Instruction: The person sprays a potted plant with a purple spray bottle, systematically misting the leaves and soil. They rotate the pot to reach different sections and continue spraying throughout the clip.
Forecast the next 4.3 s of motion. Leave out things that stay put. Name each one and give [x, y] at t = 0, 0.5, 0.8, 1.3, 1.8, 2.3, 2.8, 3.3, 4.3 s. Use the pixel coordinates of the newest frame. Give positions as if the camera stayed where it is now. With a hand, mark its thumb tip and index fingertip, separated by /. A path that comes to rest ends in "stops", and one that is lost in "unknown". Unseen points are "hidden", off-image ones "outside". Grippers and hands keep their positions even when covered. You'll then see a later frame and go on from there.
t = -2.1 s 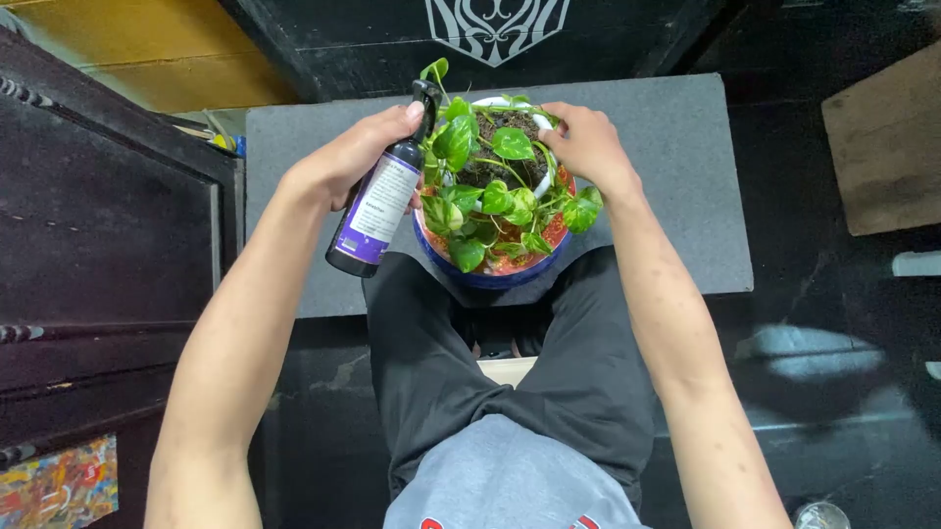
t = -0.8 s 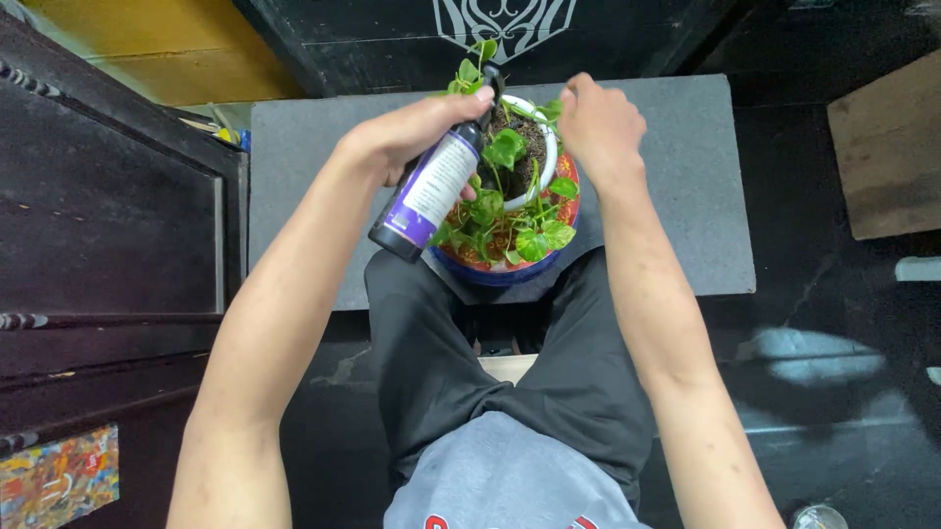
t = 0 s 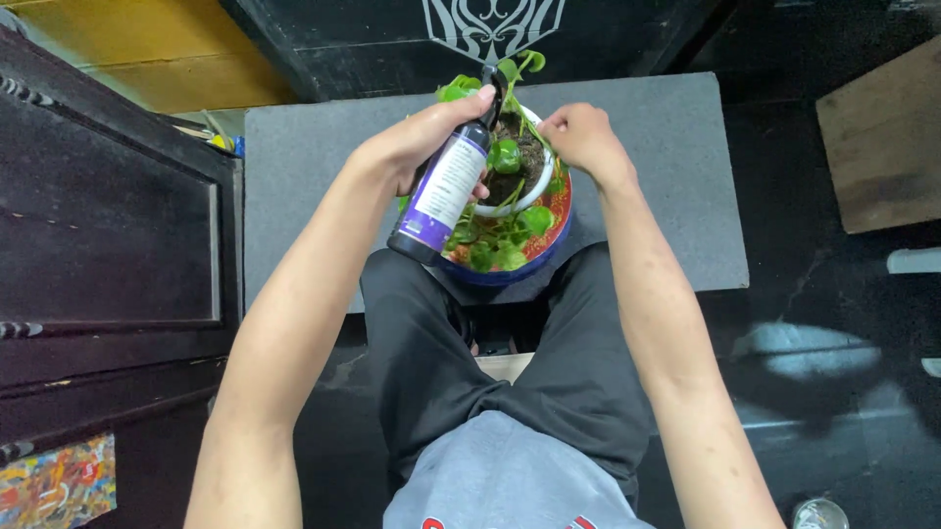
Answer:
black spray bottle with purple label: [448, 179] [453, 180] [461, 172] [464, 167] [460, 168] [467, 173] [465, 175] [469, 182] [494, 176]
leafy green plant in white pot: [500, 159] [504, 165] [505, 162] [502, 165] [501, 172] [504, 171] [504, 172] [508, 174] [514, 180]
left hand: [498, 97]/[490, 147] [518, 96]/[499, 147] [529, 90]/[508, 147] [525, 79]/[509, 127] [519, 82]/[499, 120] [525, 90]/[512, 121] [523, 93]/[510, 123] [529, 101]/[514, 145] [565, 101]/[542, 144]
right hand: [543, 125]/[541, 137] [547, 146]/[559, 178] [559, 133]/[556, 145] [536, 115]/[539, 145] [549, 133]/[541, 161] [545, 149]/[545, 177] [547, 158]/[546, 187] [545, 175]/[542, 201] [546, 154]/[539, 187]

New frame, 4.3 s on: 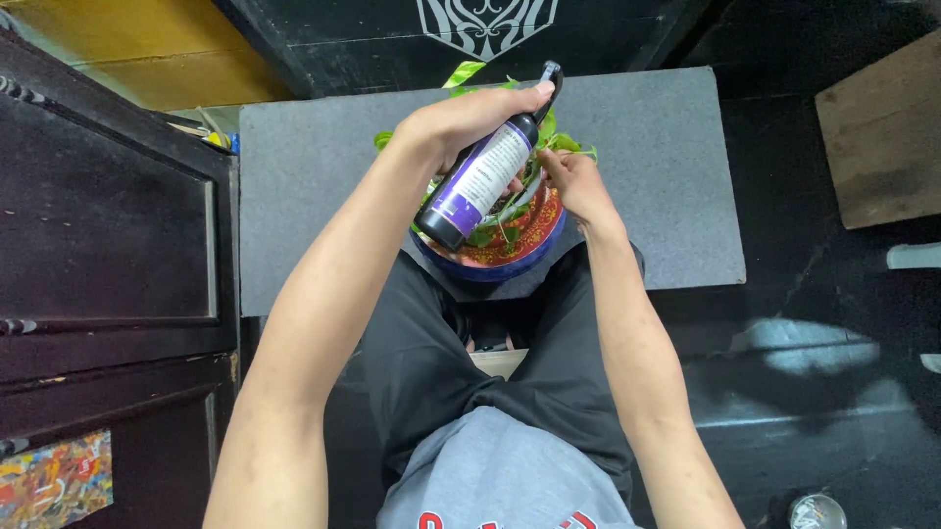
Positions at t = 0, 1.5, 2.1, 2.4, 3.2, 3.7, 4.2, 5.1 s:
black spray bottle with purple label: [484, 169] [443, 162] [433, 154] [427, 153] [417, 161] [416, 168] [414, 180] [403, 196]
left hand: [554, 91]/[532, 136] [508, 81]/[498, 109] [499, 70]/[486, 97] [484, 69]/[476, 87] [470, 77]/[464, 101] [472, 80]/[465, 110] [462, 97]/[461, 112] [442, 109]/[443, 126]
right hand: [539, 148]/[532, 181] [532, 167]/[534, 173] [532, 169]/[534, 174] [533, 169]/[540, 182] [533, 169]/[543, 185] [535, 167]/[541, 183] [541, 158]/[547, 173] [542, 154]/[544, 155]

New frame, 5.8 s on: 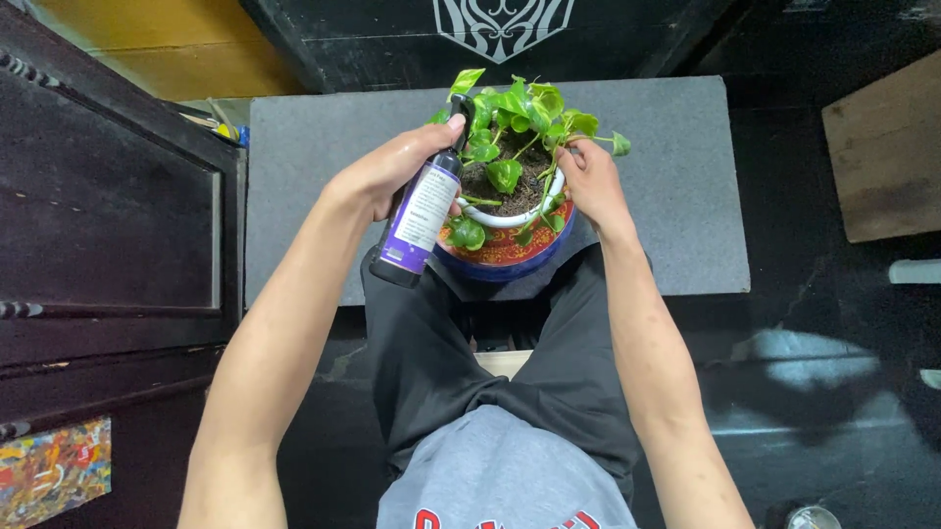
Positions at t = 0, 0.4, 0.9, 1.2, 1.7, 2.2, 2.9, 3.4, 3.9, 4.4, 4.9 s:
black spray bottle with purple label: [421, 206] [422, 208] [416, 220] [402, 233] [416, 236] [429, 229] [422, 241] [417, 240] [413, 224] [408, 207] [409, 209]
left hand: [466, 123]/[463, 145] [468, 126]/[464, 148] [458, 138]/[455, 153] [439, 153]/[437, 165] [453, 156]/[454, 166] [464, 148]/[458, 164] [449, 161]/[444, 172] [449, 161]/[445, 174] [443, 149]/[441, 164] [446, 125]/[447, 129] [459, 133]/[456, 141]

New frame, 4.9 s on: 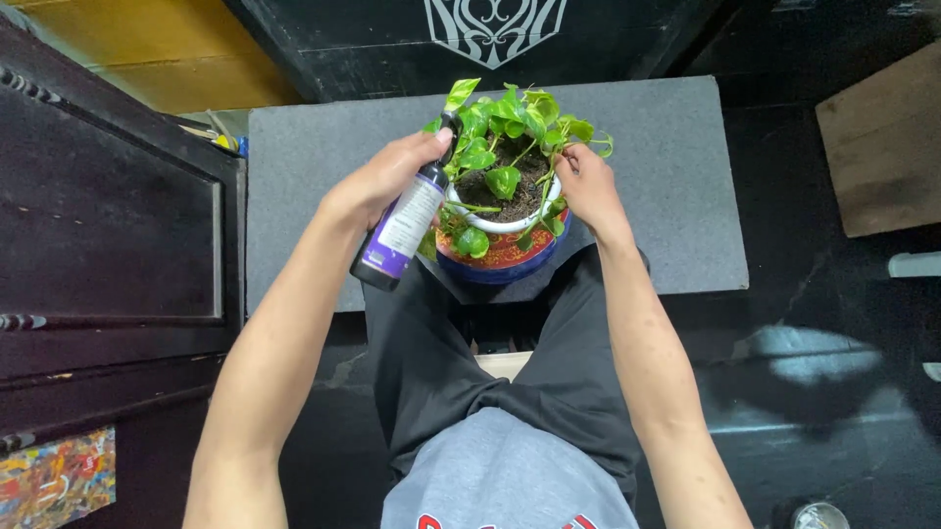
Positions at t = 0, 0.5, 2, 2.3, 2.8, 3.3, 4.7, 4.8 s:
black spray bottle with purple label: [406, 213] [414, 183] [422, 179] [421, 183] [406, 151] [413, 169] [421, 191] [414, 192]
left hand: [454, 137]/[451, 146] [475, 119]/[466, 125] [486, 116]/[487, 125] [504, 122]/[486, 132] [499, 117]/[470, 82] [498, 126]/[466, 108] [506, 136]/[470, 129] [497, 129]/[461, 121]
right hand: [554, 158]/[554, 158] [555, 157]/[553, 160] [559, 161]/[561, 177] [561, 168]/[560, 173] [559, 165]/[561, 180] [560, 168]/[565, 184] [554, 172]/[558, 176] [554, 173]/[557, 177]

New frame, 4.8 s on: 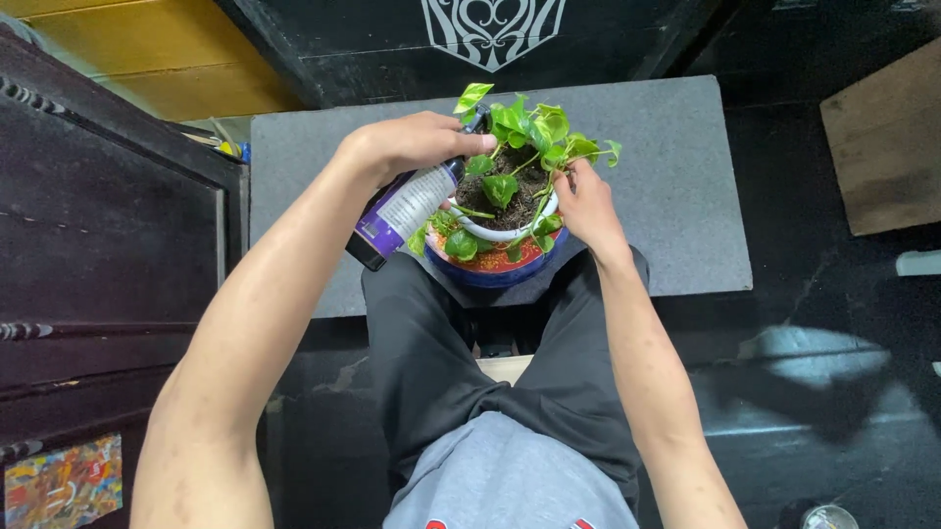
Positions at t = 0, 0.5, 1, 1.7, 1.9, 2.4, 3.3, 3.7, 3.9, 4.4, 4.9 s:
black spray bottle with purple label: [412, 200] [436, 182] [395, 192] [433, 179] [433, 184] [473, 181] [483, 206] [424, 233] [412, 240] [404, 219] [412, 202]
left hand: [492, 136]/[458, 128] [524, 129]/[505, 138] [483, 135]/[467, 162] [508, 117]/[484, 120] [506, 119]/[484, 126] [556, 119]/[526, 133] [571, 162]/[541, 154] [514, 184]/[490, 182] [502, 189]/[468, 170] [479, 146]/[461, 157] [487, 127]/[470, 145]
right hand: [551, 178]/[555, 181] [557, 172]/[559, 187] [552, 180]/[554, 181] [557, 172]/[558, 186] [557, 172]/[557, 186] [557, 173]/[559, 184] [550, 178]/[555, 181] [550, 179]/[552, 181] [553, 180]/[557, 183] [554, 177]/[557, 181] [562, 161]/[562, 156]

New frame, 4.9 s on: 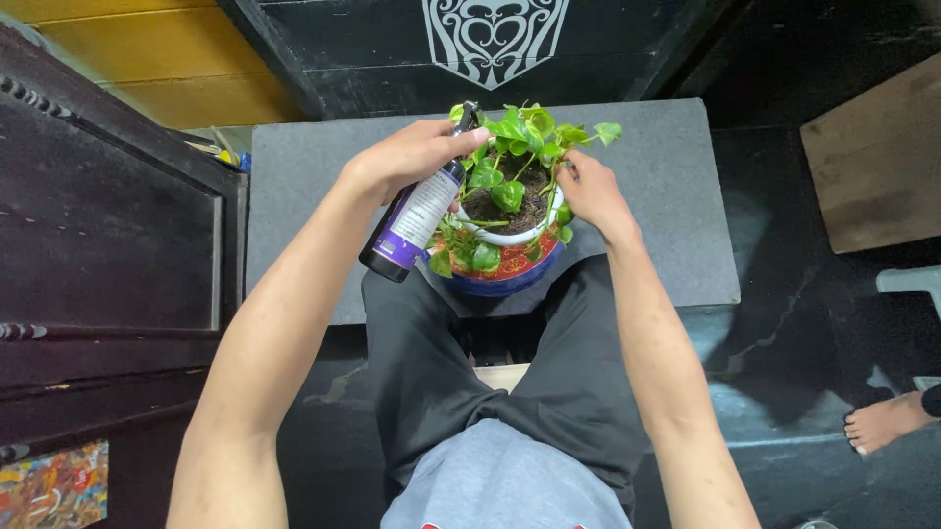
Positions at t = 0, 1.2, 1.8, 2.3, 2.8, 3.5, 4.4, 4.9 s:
black spray bottle with purple label: [419, 206] [532, 213] [617, 163] [569, 183] [561, 175] [567, 161] [575, 147] [621, 140]
leafy green plant in white pot: [506, 182] [483, 191] [506, 187] [498, 188] [493, 194] [501, 193] stops
left hand: [493, 135]/[475, 153] [494, 138]/[496, 147] [470, 205]/[441, 208] [470, 211]/[446, 204] [453, 206]/[432, 197] [464, 206]/[434, 197] [459, 205]/[430, 205] [459, 205]/[431, 204]
right hand: [559, 173]/[559, 169] [545, 144]/[533, 140] [537, 127]/[521, 125] [474, 156]/[501, 163] [471, 132]/[480, 144] [478, 118]/[492, 147] [483, 107]/[484, 113] [530, 91]/[534, 103]

